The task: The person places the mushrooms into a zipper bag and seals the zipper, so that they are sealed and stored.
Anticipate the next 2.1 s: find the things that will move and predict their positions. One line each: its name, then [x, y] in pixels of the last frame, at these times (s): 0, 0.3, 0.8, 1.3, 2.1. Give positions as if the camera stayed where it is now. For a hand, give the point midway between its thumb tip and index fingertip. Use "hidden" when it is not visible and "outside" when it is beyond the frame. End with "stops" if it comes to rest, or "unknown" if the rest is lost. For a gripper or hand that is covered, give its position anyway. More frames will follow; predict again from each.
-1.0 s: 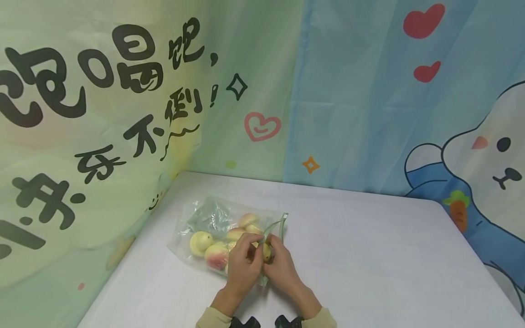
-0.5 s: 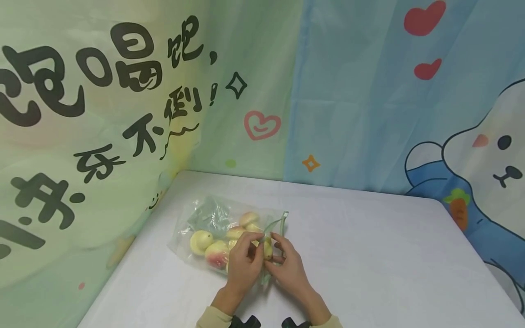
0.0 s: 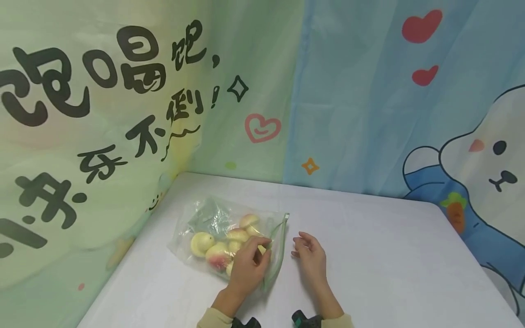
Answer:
left hand: [276, 244] [281, 248] [283, 227] [288, 211] [287, 204]
right hand: [303, 234] [298, 220] [290, 212] [288, 213] [287, 251]

